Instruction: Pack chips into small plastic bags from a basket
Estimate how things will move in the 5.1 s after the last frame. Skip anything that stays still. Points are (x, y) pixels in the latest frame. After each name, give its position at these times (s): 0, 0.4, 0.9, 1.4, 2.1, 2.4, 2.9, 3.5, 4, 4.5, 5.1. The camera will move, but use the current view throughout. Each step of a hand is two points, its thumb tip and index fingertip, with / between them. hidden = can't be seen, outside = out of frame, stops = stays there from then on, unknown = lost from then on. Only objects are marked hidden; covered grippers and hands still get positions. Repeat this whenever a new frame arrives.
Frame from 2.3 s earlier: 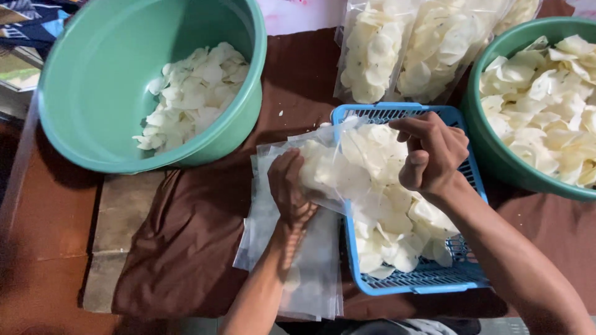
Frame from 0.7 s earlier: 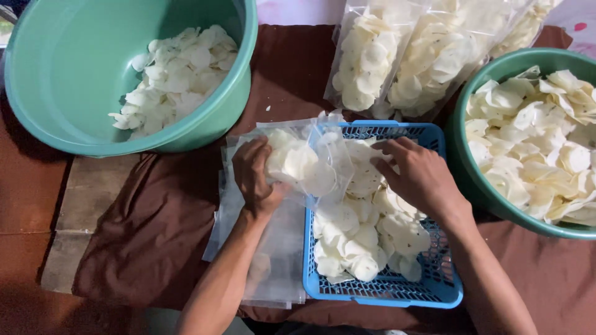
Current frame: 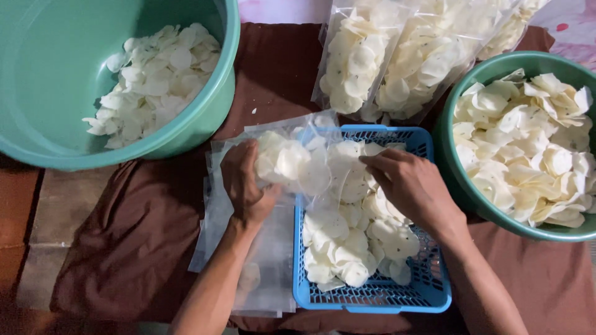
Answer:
clear plastic bag of chips: (296, 158) (306, 143) (324, 177) (254, 133) (313, 170) (307, 175) (317, 160) (286, 159) (300, 173) (301, 168) (306, 171)
left hand: (274, 160)/(258, 143) (285, 159)/(269, 138) (292, 183)/(284, 160) (294, 166)/(253, 149) (314, 187)/(279, 159) (313, 180)/(278, 147) (314, 189)/(290, 142) (297, 168)/(266, 149) (314, 174)/(278, 153) (308, 181)/(277, 151) (303, 182)/(283, 156)
right hand: (372, 174)/(366, 170) (400, 167)/(391, 151) (386, 173)/(390, 168) (393, 187)/(375, 144) (320, 255)/(341, 143) (320, 234)/(314, 161) (335, 210)/(343, 119) (353, 194)/(353, 126) (357, 174)/(351, 171) (409, 162)/(414, 142) (327, 196)/(333, 183)

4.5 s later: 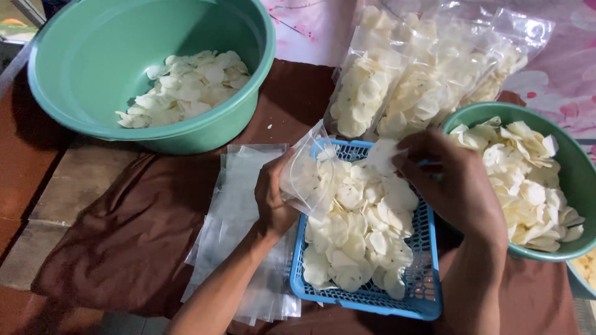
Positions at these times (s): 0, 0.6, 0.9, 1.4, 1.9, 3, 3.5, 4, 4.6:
clear plastic bag of chips: (309, 173) (312, 177) (295, 175) (309, 165) (312, 167) stops
left hand: (313, 187)/(292, 154) (307, 189)/(297, 159) (311, 176)/(284, 156) (317, 176)/(292, 150) (318, 179)/(293, 152) (308, 173)/(294, 152) (307, 174)/(291, 150) (303, 172)/(291, 151) (301, 178)/(293, 152)
right hand: (400, 166)/(404, 151) (339, 178)/(344, 168) (361, 153)/(367, 142) (338, 185)/(339, 162) (332, 189)/(340, 185) (353, 162)/(352, 152) (350, 175)/(350, 167) (323, 178)/(325, 167) (355, 165)/(364, 155)

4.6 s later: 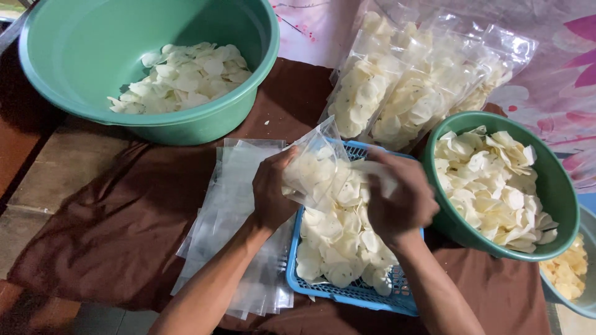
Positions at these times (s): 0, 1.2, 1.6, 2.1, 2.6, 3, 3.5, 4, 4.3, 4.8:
clear plastic bag of chips: (315, 168) (317, 156) (322, 161) stops
left hand: (304, 176)/(299, 150) (309, 175)/(298, 146) (313, 176)/(302, 149) (316, 175)/(301, 152) (312, 175)/(301, 152) (312, 174)/(302, 151) (312, 177)/(305, 155) (313, 175)/(302, 153) (315, 175)/(304, 154) (310, 174)/(302, 153)
right hand: (365, 166)/(374, 157) (338, 278)/(320, 208) (353, 230)/(336, 192) (347, 181)/(355, 159) (340, 182)/(350, 174) (356, 153)/(354, 148) (366, 161)/(373, 171) (362, 167)/(360, 156) (348, 179)/(352, 178) (359, 161)/(356, 156)

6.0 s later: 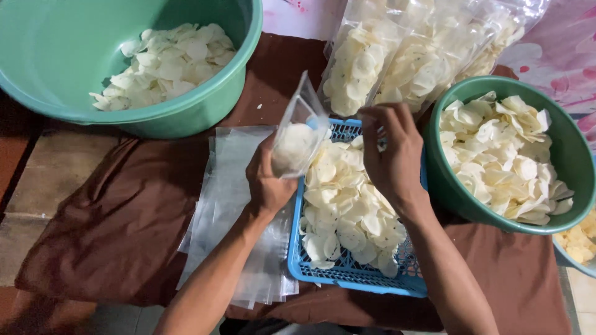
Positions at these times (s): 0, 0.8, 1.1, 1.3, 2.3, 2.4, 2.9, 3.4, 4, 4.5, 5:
clear plastic bag of chips: (300, 133) (309, 149) (313, 152) (314, 153) (310, 149) (310, 145) (308, 149) stops
left hand: (300, 159)/(281, 134) (307, 164)/(288, 140) (308, 164)/(291, 140) (305, 166)/(293, 143) (303, 160)/(289, 138) (303, 159)/(288, 136) (305, 163)/(288, 139) (307, 162)/(288, 140) (310, 164)/(290, 143) (303, 163)/(288, 140) (308, 165)/(291, 141)
right hand: (367, 115)/(360, 110) (351, 148)/(351, 150) (379, 131)/(403, 128) (347, 146)/(351, 145) (365, 118)/(358, 113) (387, 118)/(395, 112) (350, 146)/(344, 142) (341, 157)/(343, 146) (335, 166)/(339, 165) (385, 130)/(416, 140) (339, 166)/(324, 157)

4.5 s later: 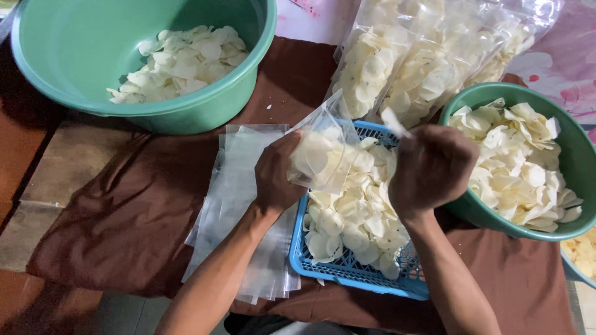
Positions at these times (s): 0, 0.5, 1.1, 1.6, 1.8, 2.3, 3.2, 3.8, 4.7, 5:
right hand: (397, 127)/(427, 137) (352, 158)/(337, 151) (361, 144)/(360, 139) (352, 140)/(364, 121) (356, 134)/(360, 129) (350, 167)/(360, 160) (385, 127)/(406, 113) (356, 148)/(360, 144) (390, 141)/(379, 135) (358, 139)/(356, 138)

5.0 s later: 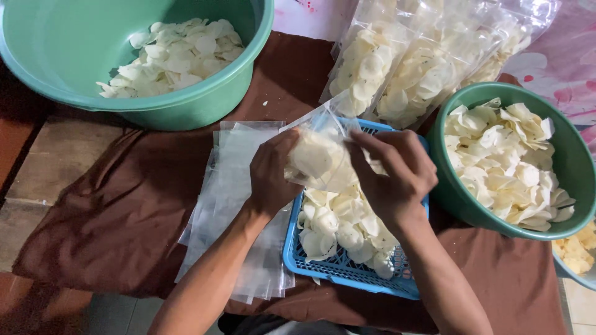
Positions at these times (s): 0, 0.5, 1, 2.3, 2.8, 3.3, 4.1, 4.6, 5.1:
clear plastic bag of chips: (319, 149) (302, 144) (306, 130) (313, 144) (310, 133) (316, 145) (317, 144) (320, 144) (324, 147)
left hand: (314, 162)/(299, 136) (269, 155)/(287, 132) (306, 156)/(289, 132) (302, 161)/(291, 131) (307, 157)/(289, 132) (308, 162)/(298, 134) (307, 160)/(297, 135) (307, 158)/(296, 133) (316, 160)/(298, 135)
right hand: (354, 136)/(353, 134) (384, 120)/(369, 107) (341, 180)/(342, 171) (389, 124)/(371, 117) (349, 165)/(350, 167) (368, 141)/(387, 137) (373, 158)/(344, 152) (342, 165)/(341, 165) (365, 132)/(365, 118)

